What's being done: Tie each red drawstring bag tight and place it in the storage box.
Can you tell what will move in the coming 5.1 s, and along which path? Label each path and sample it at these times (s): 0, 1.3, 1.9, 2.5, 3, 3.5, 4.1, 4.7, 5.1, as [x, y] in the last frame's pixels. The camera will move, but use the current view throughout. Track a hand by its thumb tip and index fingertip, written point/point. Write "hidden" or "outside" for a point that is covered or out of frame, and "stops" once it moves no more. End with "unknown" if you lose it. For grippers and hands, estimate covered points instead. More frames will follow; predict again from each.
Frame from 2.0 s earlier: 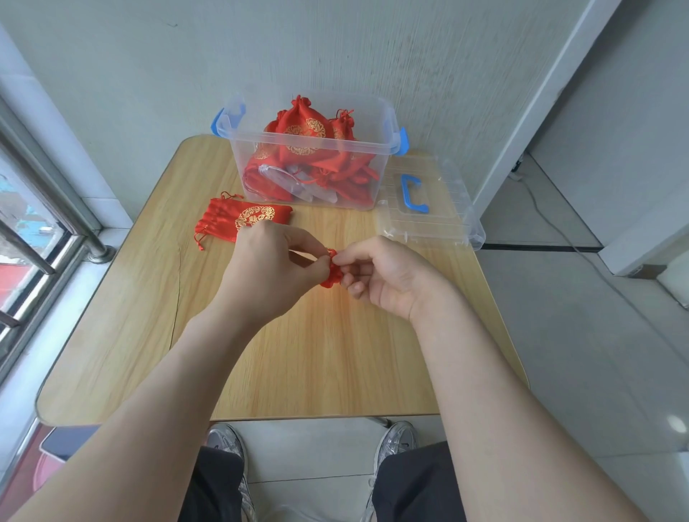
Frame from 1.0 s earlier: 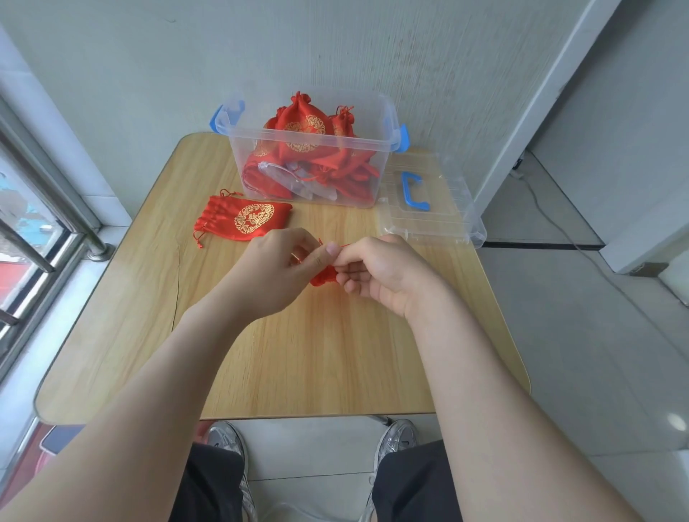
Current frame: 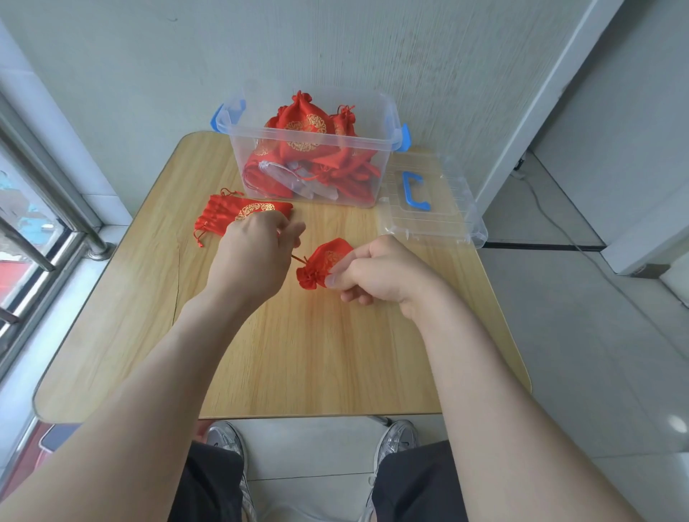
red drawstring bag: [326, 262] [336, 212] [282, 92] [276, 116] stops
red drawstring bag: [243, 212] [243, 212] [260, 218] [280, 228] [281, 233] [310, 241] [301, 218] [322, 207] [322, 233]
left hand: [297, 219]/[289, 243] [260, 223]/[268, 217] [296, 226]/[277, 236] [252, 247]/[240, 228] [257, 256]/[252, 238] [266, 227]/[266, 241] [240, 208]/[257, 195] [256, 192]/[250, 181] [254, 214]/[242, 196]
right hand: [330, 284]/[333, 280] [347, 194]/[339, 195] [306, 90]/[301, 65] [269, 120]/[290, 139] [292, 234]/[295, 216] [315, 284]/[318, 287] [340, 228]/[343, 212] [384, 200]/[373, 206] [390, 232]/[388, 225]

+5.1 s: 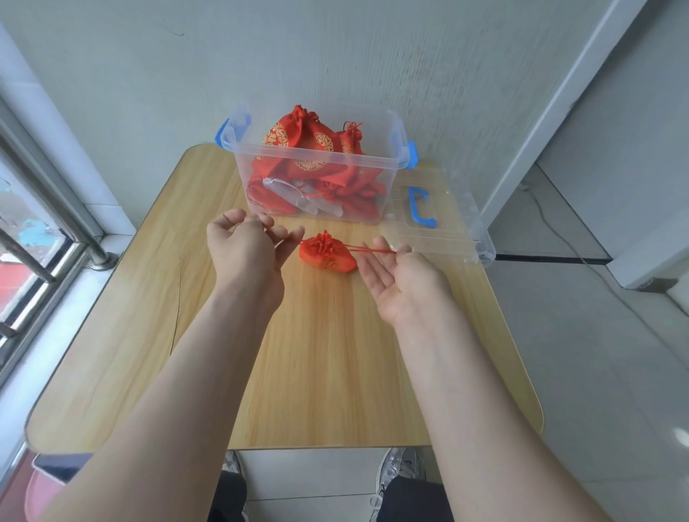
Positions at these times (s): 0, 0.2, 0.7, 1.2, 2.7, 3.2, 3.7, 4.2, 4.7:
red drawstring bag: [327, 254] [328, 263] [329, 293] [333, 297] [326, 302] [331, 297] [341, 280] [349, 280] [337, 265]
left hand: [257, 234]/[246, 216] [259, 221]/[254, 211] [322, 218]/[324, 219] [325, 264]/[334, 273] [331, 269]/[333, 284] [326, 286]/[326, 294] [331, 282]/[323, 271] [337, 265]/[348, 270] [287, 275]/[288, 290]
right hand: [397, 253]/[394, 245] [399, 262]/[395, 248] [326, 246]/[319, 261] [342, 249]/[337, 256] [326, 285]/[327, 250] [340, 274]/[335, 291] [348, 262]/[339, 279] [352, 254]/[346, 270] [366, 275]/[357, 279]

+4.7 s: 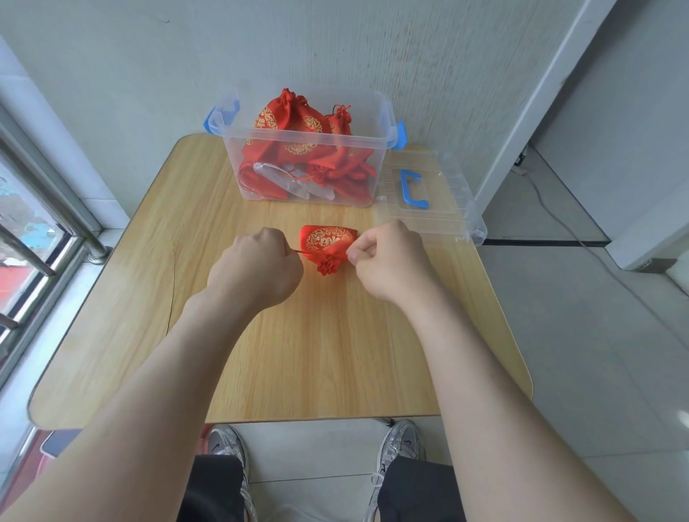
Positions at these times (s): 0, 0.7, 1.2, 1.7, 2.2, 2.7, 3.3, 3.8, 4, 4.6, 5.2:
red drawstring bag: [327, 244] [329, 251] [326, 254] [328, 251] [327, 265] [328, 274] [331, 275] [331, 271] [328, 273] [311, 273] [314, 271]
left hand: [278, 255]/[280, 271] [326, 290]/[317, 283] [308, 261]/[303, 286] [319, 242]/[297, 271] [330, 239]/[310, 255] [317, 242]/[325, 265] [335, 245]/[330, 263] [324, 271]/[325, 281] [323, 284]/[326, 290] [316, 255]/[319, 268] [313, 255]/[318, 264]
right hand: [356, 254]/[347, 258] [347, 277]/[340, 283] [330, 267]/[323, 288] [337, 255]/[342, 261] [323, 259]/[336, 260] [330, 245]/[325, 255] [335, 241]/[330, 271] [346, 244]/[338, 246] [342, 248]/[329, 239] [318, 268]/[316, 252] [318, 257]/[304, 260]

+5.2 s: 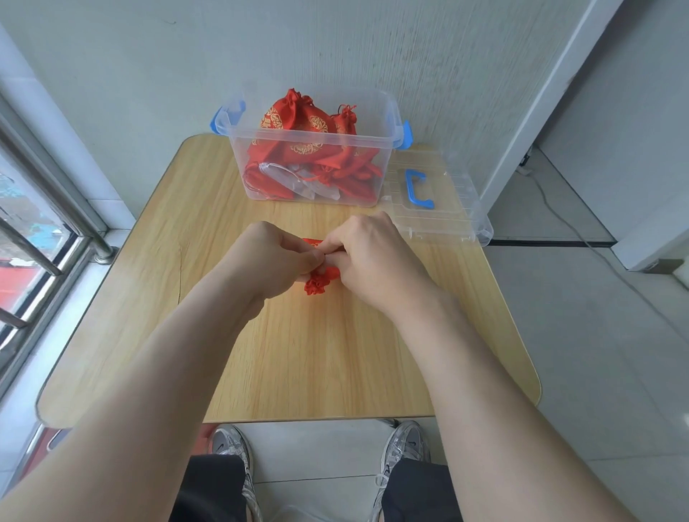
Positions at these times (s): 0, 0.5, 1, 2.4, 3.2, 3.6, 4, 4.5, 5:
red drawstring bag: [320, 271] [327, 254] [334, 258] [330, 257] [322, 266] [325, 273] [324, 265] [325, 261] [345, 227]
left hand: [319, 255]/[324, 264] [320, 255]/[325, 246] [324, 269]/[333, 251] [302, 230]/[296, 267] [312, 206]/[309, 260] [321, 220]/[318, 262] [297, 213]/[301, 245] [297, 209]/[300, 211] [266, 220]/[278, 214]
right hand: [324, 257]/[310, 259] [345, 252]/[335, 264] [342, 266]/[340, 273] [332, 254]/[331, 251] [327, 258]/[324, 258] [326, 264]/[321, 256] [334, 279]/[328, 250] [333, 290]/[307, 266] [369, 202]/[360, 195]

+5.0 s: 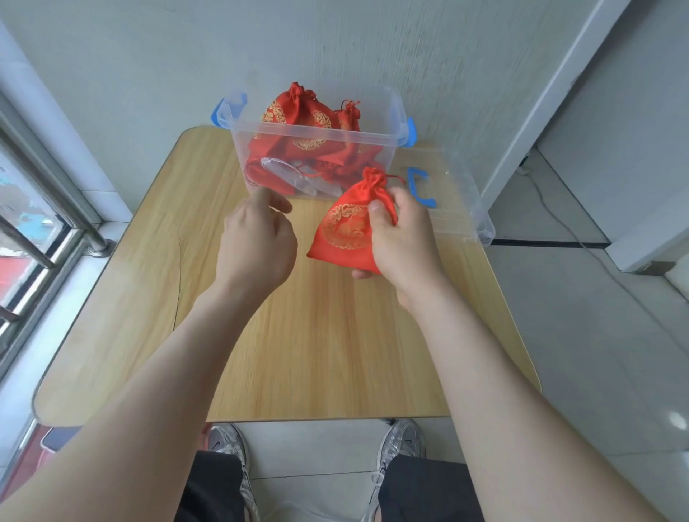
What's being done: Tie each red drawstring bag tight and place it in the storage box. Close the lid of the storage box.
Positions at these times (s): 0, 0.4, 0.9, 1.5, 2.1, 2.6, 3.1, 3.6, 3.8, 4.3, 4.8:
red drawstring bag: [351, 226] [348, 127] [338, 96] [341, 132] stops
clear plastic storage box: [313, 146] [313, 146] [311, 147] [293, 171] [297, 177] [297, 176] [300, 183] stops
clear box lid with blue handle: [439, 194] [439, 194] [439, 194] [439, 194] [435, 194] [475, 133] [305, 74] [278, 123] [294, 124] [295, 127] [298, 129]
left hand: [270, 217]/[282, 211] [297, 232]/[293, 226] [306, 238]/[304, 230] [254, 173]/[258, 143] [308, 203]/[312, 160] [302, 204]/[301, 155] [234, 159]/[143, 119] [200, 164]/[129, 130] [207, 170]/[170, 134] [215, 141]/[176, 131] [219, 144]/[205, 141]
right hand: [375, 202]/[366, 194] [365, 140]/[394, 95] [320, 126]/[319, 121] [317, 183]/[302, 151] [384, 228]/[402, 223] [452, 185]/[461, 179] [394, 182]/[386, 154] [416, 179]/[399, 135] [415, 175]/[405, 141] [407, 171]/[397, 141] [398, 155]/[408, 139]

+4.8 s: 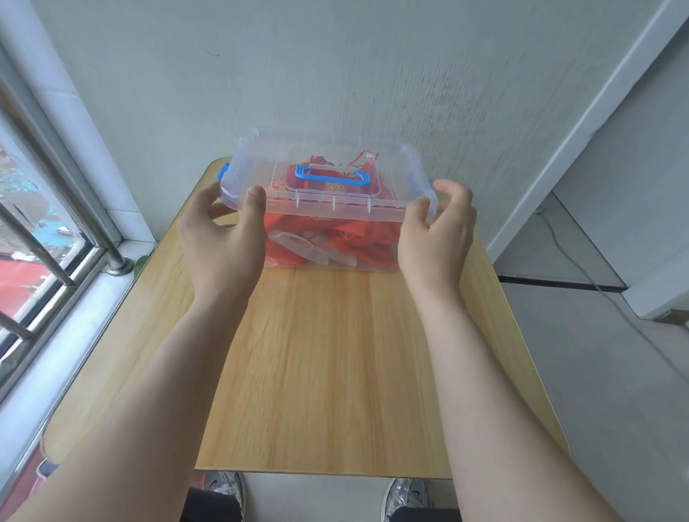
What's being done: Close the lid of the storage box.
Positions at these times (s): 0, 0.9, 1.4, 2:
clear plastic storage box: [331, 221] [330, 223] [331, 220] [340, 181]
clear box lid with blue handle: [331, 173] [330, 175] [332, 173] [343, 144]
left hand: [254, 185]/[240, 181] [255, 192]/[216, 169] [263, 187]/[235, 201] [285, 198]/[311, 211]
right hand: [425, 202]/[436, 186] [425, 195]/[420, 194] [375, 218]/[362, 186] [347, 209]/[354, 158]

